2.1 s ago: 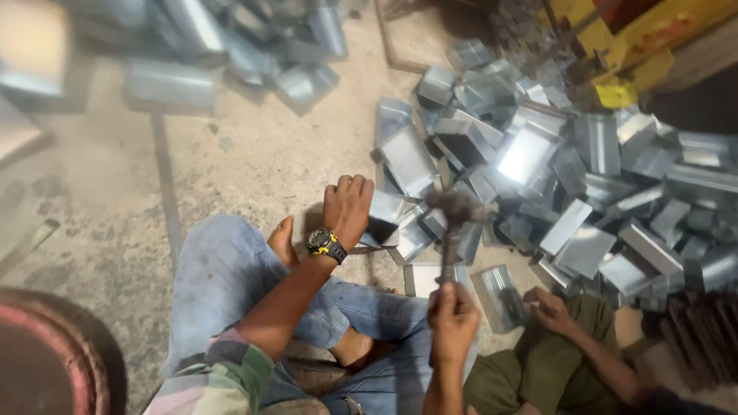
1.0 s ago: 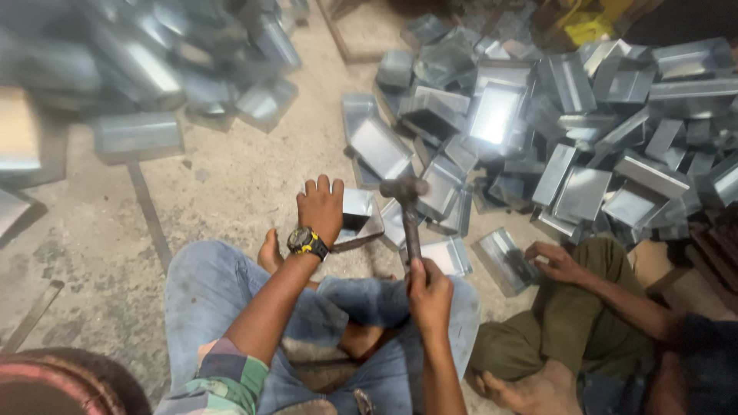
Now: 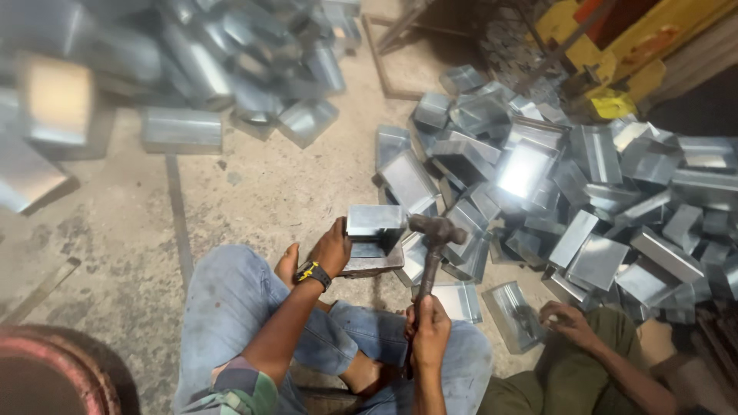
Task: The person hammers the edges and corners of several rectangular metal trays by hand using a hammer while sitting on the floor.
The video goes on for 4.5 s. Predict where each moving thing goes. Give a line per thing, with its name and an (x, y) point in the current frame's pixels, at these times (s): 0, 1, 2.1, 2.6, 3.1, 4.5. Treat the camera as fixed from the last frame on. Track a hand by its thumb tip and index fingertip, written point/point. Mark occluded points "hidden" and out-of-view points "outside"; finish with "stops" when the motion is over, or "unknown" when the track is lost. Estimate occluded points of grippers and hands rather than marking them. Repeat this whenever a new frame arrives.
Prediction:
ball-peen hammer: (430, 267) (441, 250) (477, 282) (464, 282) (414, 276) (370, 268)
rectangular metal tray: (374, 231) (360, 242) (363, 244) (363, 242) (361, 243) (385, 244)
left hand: (347, 238)/(343, 219) (368, 238)/(368, 234) (365, 238)/(368, 233) (366, 236)/(369, 230) (365, 248)/(369, 227) (340, 252)/(336, 241)
right hand: (424, 294)/(411, 301) (450, 282)/(438, 288) (459, 316)/(443, 308) (446, 313)/(432, 311) (410, 307)/(405, 311) (379, 299)/(386, 291)

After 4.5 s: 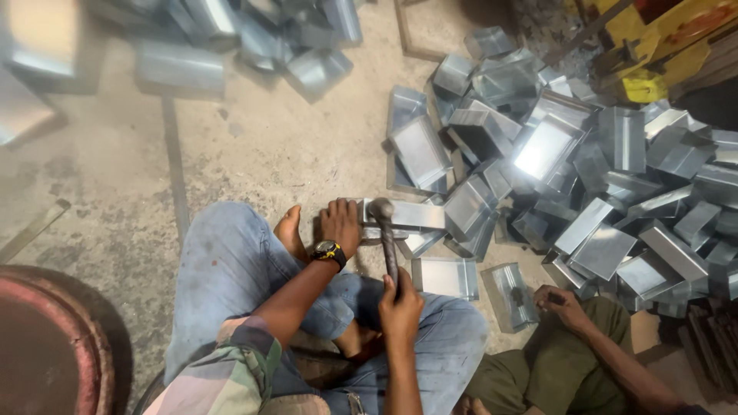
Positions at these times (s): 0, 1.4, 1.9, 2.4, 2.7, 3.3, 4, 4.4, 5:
ball-peen hammer: (387, 242) (420, 268) (410, 266) (406, 268) (401, 266) (423, 262) (488, 267) (441, 255) (474, 252)
rectangular metal tray: (421, 151) (421, 151) (421, 151) (421, 151) (429, 158) (395, 178) (386, 203) (385, 204) (377, 222)
left hand: (354, 220)/(352, 208) (344, 192)/(326, 192) (355, 200)/(346, 191) (387, 188)/(384, 169) (414, 173)/(421, 162) (394, 203)/(394, 200) (405, 201)/(391, 168) (402, 201)/(394, 169) (389, 225)/(389, 188)
right hand: (394, 275)/(402, 267) (414, 290)/(411, 292) (408, 289)/(409, 290) (401, 293)/(399, 304) (399, 294)/(400, 304) (422, 285)/(405, 300) (471, 294)/(452, 295) (438, 277)/(426, 290) (463, 284)/(442, 289)

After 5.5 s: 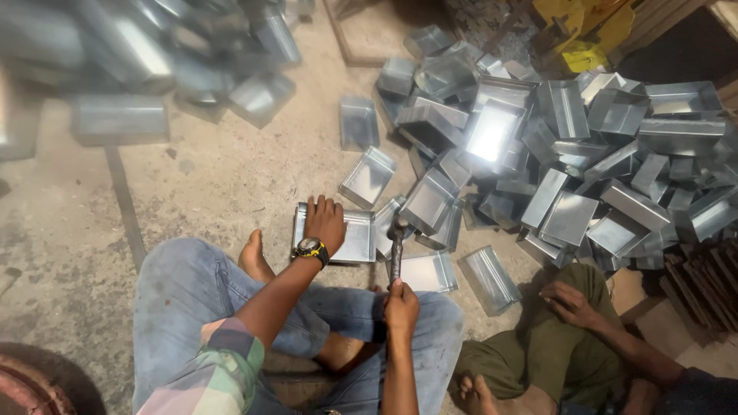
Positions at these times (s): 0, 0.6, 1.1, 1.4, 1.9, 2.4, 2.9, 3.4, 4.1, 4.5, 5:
ball-peen hammer: (395, 257) (425, 259) (400, 263) (438, 260) (406, 261) (536, 294) (418, 240) (399, 254) (499, 300) (370, 239) (388, 250)
rectangular metal tray: (334, 233) (338, 218) (340, 220) (336, 231) (336, 241) (335, 228) (337, 229) (336, 229) (338, 234) (349, 222) (346, 226)
left hand: (338, 225)/(336, 209) (352, 233)/(340, 186) (352, 229)/(343, 185) (347, 250)/(341, 202) (341, 225)/(341, 210) (340, 233)/(338, 214) (337, 229)/(337, 215) (336, 228)/(338, 217) (305, 233)/(286, 209) (308, 235)/(300, 216) (310, 235)/(298, 212)
right hand: (399, 280)/(388, 294) (421, 291)/(404, 297) (398, 283)/(397, 292) (414, 293)/(403, 296) (403, 282)/(398, 292) (502, 317)/(465, 300) (422, 264)/(416, 281) (407, 285)/(397, 300) (465, 333)/(441, 313) (377, 271)/(372, 281) (381, 276)/(373, 289)

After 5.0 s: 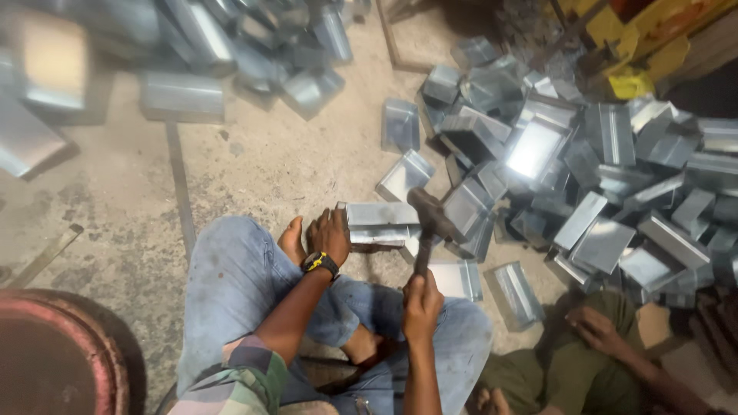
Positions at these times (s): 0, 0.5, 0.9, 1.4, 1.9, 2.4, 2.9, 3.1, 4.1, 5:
ball-peen hammer: (426, 248) (419, 243) (565, 286) (455, 254) (467, 262) (402, 247) (409, 246) (411, 257) (440, 252) (450, 264)
rectangular metal tray: (381, 221) (379, 212) (388, 223) (389, 224) (374, 231) (358, 245) (361, 246) (361, 244) (367, 220) (365, 220)
left hand: (346, 225)/(338, 202) (349, 212)/(347, 194) (388, 210)/(390, 203) (388, 213)/(391, 206) (348, 220)/(346, 216) (342, 231)/(336, 245) (345, 230)/(338, 242) (345, 225)/(337, 228) (364, 216)/(367, 210) (365, 213)/(366, 208)
right hand: (416, 272)/(405, 284) (420, 282)/(406, 297) (500, 303)/(477, 289) (447, 290)/(438, 297) (458, 298)/(448, 292) (407, 273)/(409, 273) (408, 278)/(407, 279) (410, 285)/(414, 287) (434, 282)/(430, 290) (437, 287)/(425, 293)

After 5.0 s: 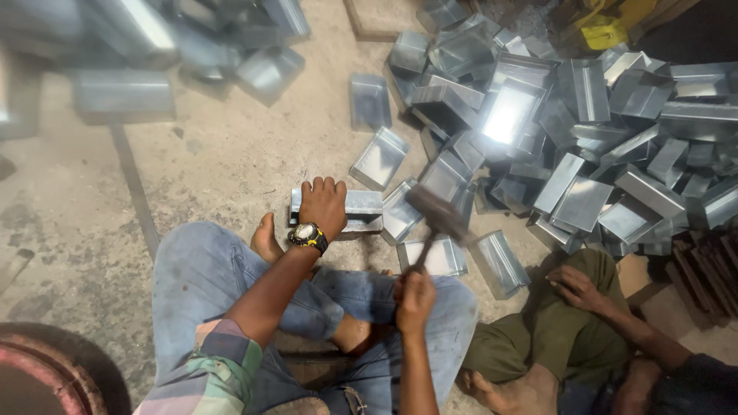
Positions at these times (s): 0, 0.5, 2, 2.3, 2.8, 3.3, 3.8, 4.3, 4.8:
ball-peen hammer: (428, 244) (406, 236) (398, 245) (443, 251) (415, 239) (431, 250) (513, 301) (387, 218) (388, 241)
rectangular metal tray: (337, 207) (336, 205) (377, 204) (357, 209) (350, 209) (353, 209) (370, 207) (370, 203) (363, 211)
left hand: (335, 200)/(336, 195) (336, 201)/(338, 193) (337, 212)/(338, 199) (352, 203)/(354, 195) (357, 206)/(359, 198) (318, 214)/(310, 187) (328, 227)/(320, 207) (328, 223)/(321, 203) (327, 223)/(316, 201)
right hand: (416, 270)/(405, 277) (404, 263)/(395, 277) (396, 281)/(398, 264) (442, 291)/(438, 274) (408, 275)/(407, 263) (419, 283)/(419, 268) (458, 298)/(464, 269) (394, 266)/(408, 242) (380, 276)/(395, 252)

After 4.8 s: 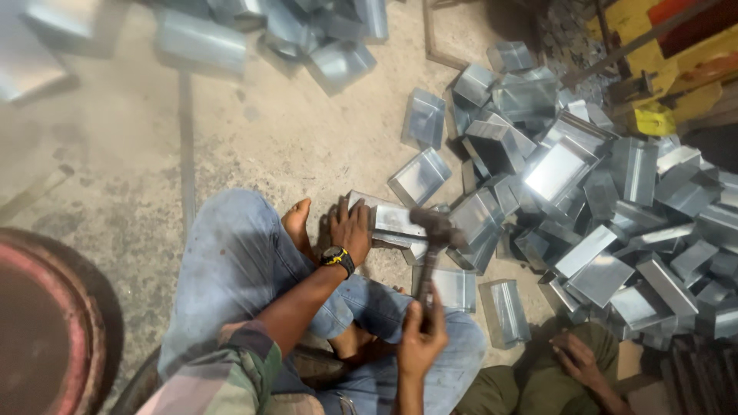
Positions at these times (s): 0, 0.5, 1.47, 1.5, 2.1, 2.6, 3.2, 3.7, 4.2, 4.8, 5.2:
ball-peen hammer: (430, 263) (426, 256) (545, 290) (521, 282) (422, 273) (422, 270) (400, 267) (400, 272) (406, 285) (440, 290) (487, 292)
rectangular metal tray: (404, 224) (405, 220) (410, 222) (410, 223) (390, 212) outside hidden hidden hidden hidden hidden
rectangular metal tray: (420, 178) (420, 178) (420, 178) (420, 178) (420, 178) (420, 178) (420, 178) (420, 178) (411, 186) (369, 217) (383, 209)
left hand: (365, 224)/(362, 200) (364, 224)/(361, 196) (411, 210)/(413, 203) (410, 210)/(413, 203) (360, 210)/(359, 200) (329, 8)/(329, 2) (346, 190)/(344, 187) (410, 201)/(416, 193) (401, 193)/(398, 189) (423, 230)/(405, 225) (403, 217)/(398, 184)
right hand: (413, 295)/(434, 276) (427, 286)/(441, 278) (500, 325)/(517, 308) (483, 317)/(497, 303) (416, 295)/(424, 291) (414, 288)/(417, 282) (391, 287)/(390, 283) (387, 282)/(384, 287) (416, 282)/(394, 280) (427, 297)/(419, 301) (465, 314)/(454, 306)

